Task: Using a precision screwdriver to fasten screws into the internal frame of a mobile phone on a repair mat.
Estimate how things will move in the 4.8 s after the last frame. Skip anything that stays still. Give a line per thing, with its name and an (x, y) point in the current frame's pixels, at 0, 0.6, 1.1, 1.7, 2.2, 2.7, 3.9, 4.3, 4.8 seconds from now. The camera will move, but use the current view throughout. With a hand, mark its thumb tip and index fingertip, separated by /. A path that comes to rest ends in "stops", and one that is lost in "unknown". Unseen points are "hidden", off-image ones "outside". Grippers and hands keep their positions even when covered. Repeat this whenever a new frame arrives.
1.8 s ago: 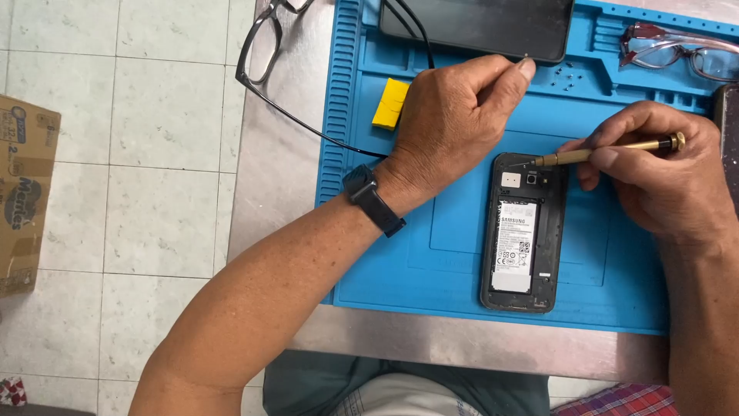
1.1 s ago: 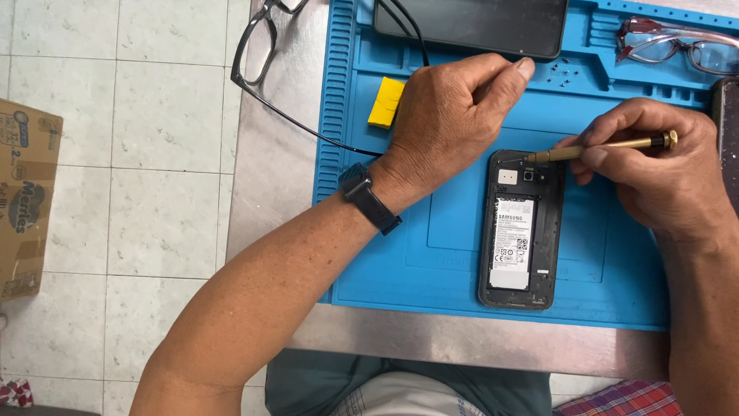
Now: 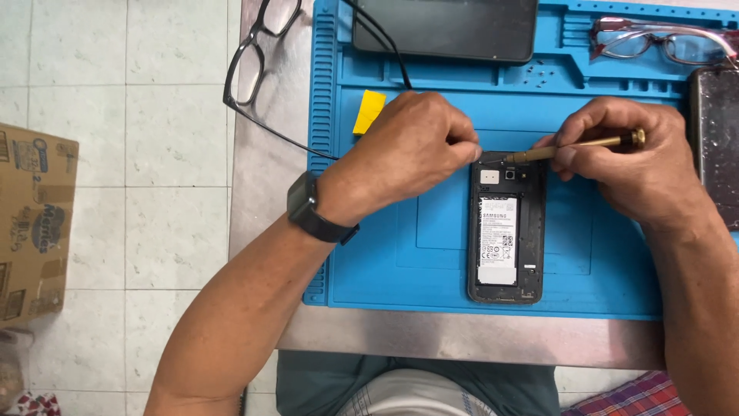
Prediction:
gold precision screwdriver: (574, 147) (567, 151) (566, 154) (571, 154) (610, 119) (591, 136) (498, 131) stops
left hand: (474, 147)/(454, 170) (480, 152)/(469, 165) (478, 150)/(474, 155) (483, 155)/(473, 158) (480, 150)/(473, 159) (527, 171)/(545, 138) (508, 172)/(509, 166) stops
right hand: (557, 152)/(562, 148) (556, 162)/(559, 160) (552, 160)/(555, 161) (558, 159)/(561, 159) (592, 124)/(604, 116) (565, 134)/(573, 131) (487, 126)/(492, 101) (485, 129)/(488, 105) (492, 130)/(489, 112)

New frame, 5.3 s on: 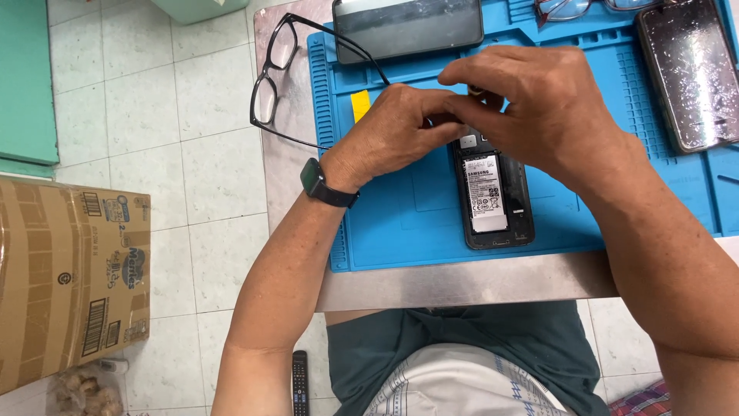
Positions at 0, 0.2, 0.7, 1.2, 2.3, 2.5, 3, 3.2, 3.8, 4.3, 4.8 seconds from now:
gold precision screwdriver: (475, 94) (484, 98) (485, 94) (486, 90) (585, 38) (577, 41) (573, 42) (573, 40) (577, 38) (589, 41) (590, 36)
left hand: (470, 129)/(481, 122) (470, 130)/(480, 122) (461, 129)/(470, 127) (439, 116)/(470, 110) (438, 102)/(463, 106) (439, 102)/(463, 107) (440, 103)/(464, 106) (440, 103)/(464, 107) (444, 105)/(465, 107) (436, 104)/(466, 101) (455, 100)/(467, 93)
right hand: (442, 95)/(446, 81) (438, 85)/(449, 82) (436, 88)/(437, 69) (483, 59)/(475, 39) (606, 15)/(601, 20) (596, 19)/(589, 25) (589, 16)/(584, 24) (588, 14)/(584, 22) (598, 18)/(593, 31) (614, 20)/(604, 22) (614, 20)/(607, 15)

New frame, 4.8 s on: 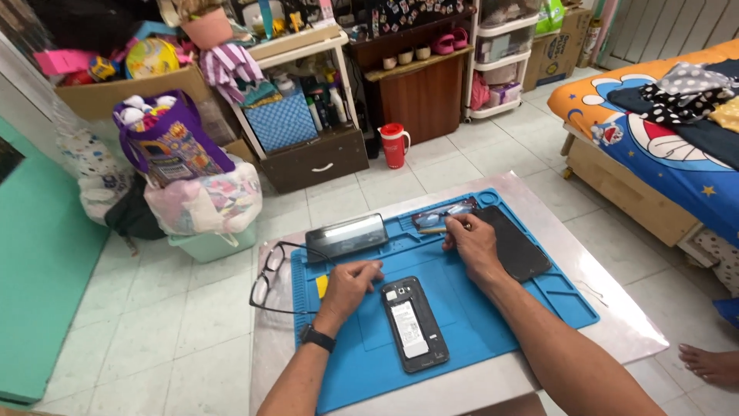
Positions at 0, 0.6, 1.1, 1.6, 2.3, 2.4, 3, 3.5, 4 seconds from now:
gold precision screwdriver: (441, 229) (445, 229) (445, 229) (450, 231) (477, 267) (488, 290) (500, 340) stops
left hand: (375, 268)/(384, 265) (377, 267)/(384, 267) (374, 271)/(381, 268) (373, 272)/(378, 267) (373, 271)/(381, 273) (373, 272)/(380, 273) (371, 274)/(375, 281) stops
right hand: (446, 220)/(446, 219) (448, 219)/(447, 219) (450, 221)/(450, 221) (454, 222)/(456, 222) (479, 254)/(482, 256) (489, 276)/(489, 277) (500, 323)/(503, 324) stops

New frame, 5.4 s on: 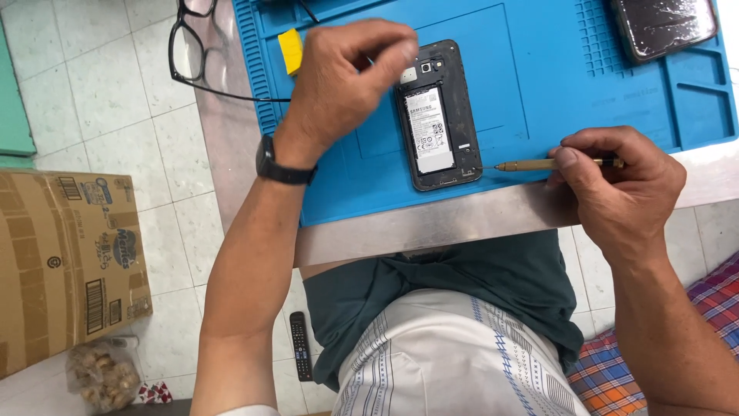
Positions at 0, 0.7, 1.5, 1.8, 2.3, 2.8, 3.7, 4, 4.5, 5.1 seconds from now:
gold precision screwdriver: (552, 164) (549, 166) (556, 162) (612, 130) (600, 66) (547, 137) (500, 128) (501, 130) (508, 134) (486, 143)
left hand: (411, 51)/(419, 42) (457, 184)/(458, 170) (467, 186)/(470, 166) (463, 195)/(466, 170) (459, 177)/(460, 164) (506, 160)/(502, 146) (483, 164)/(493, 161) (483, 166)/(487, 165) (484, 167)/(486, 169) (488, 170)/(471, 173)
right hand: (557, 144)/(566, 145) (553, 149)/(566, 145) (567, 141)/(577, 140) (659, 103)/(643, 98) (625, 71)/(617, 60) (528, 127)/(532, 141) (475, 134)/(502, 145) (477, 136)/(503, 148) (485, 141)/(499, 146) (484, 150)/(511, 156)

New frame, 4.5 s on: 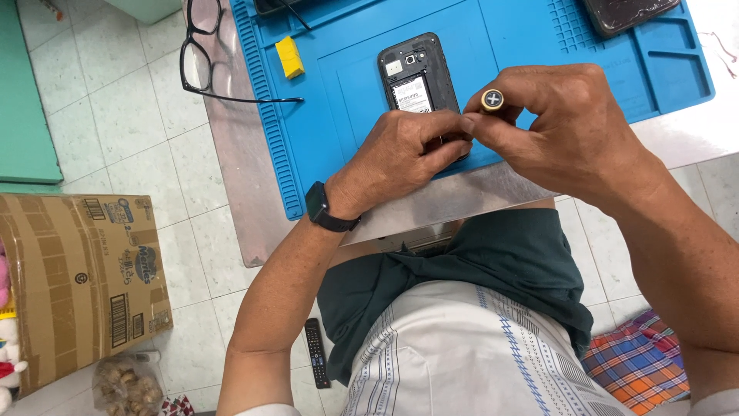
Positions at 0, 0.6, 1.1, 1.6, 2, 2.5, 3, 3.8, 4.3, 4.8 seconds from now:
gold precision screwdriver: (484, 110) (464, 121) (470, 113) hidden hidden hidden (484, 118) (507, 116) hidden hidden
left hand: (465, 143)/(468, 145) (468, 145)/(453, 150) (468, 140)/(475, 128) (470, 143)/(482, 117) (466, 138)/(466, 137) (464, 142)/(464, 143) (382, 173)/(387, 162) (387, 190)/(390, 183) (394, 189)/(396, 179) (389, 195)/(392, 184)
right hand: (463, 117)/(476, 121) (465, 128)/(489, 130) (465, 121)/(494, 125) (461, 126)/(452, 127) (463, 99)/(449, 89) (448, 111)/(463, 112) (461, 131)/(440, 89) (480, 127)/(475, 76) unknown

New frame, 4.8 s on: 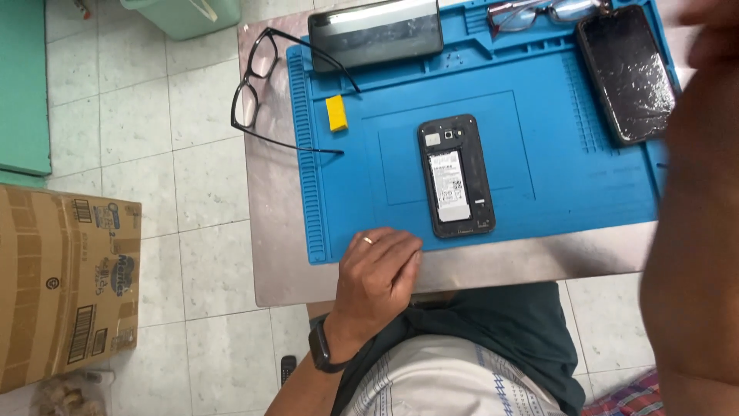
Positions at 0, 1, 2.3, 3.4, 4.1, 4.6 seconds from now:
gold precision screwdriver: hidden (515, 57) (540, 212) (505, 228) stops
right hand: outside/(690, 24) (530, 35)/(527, 28) (557, 196)/(558, 190) (523, 211)/(521, 206) stops

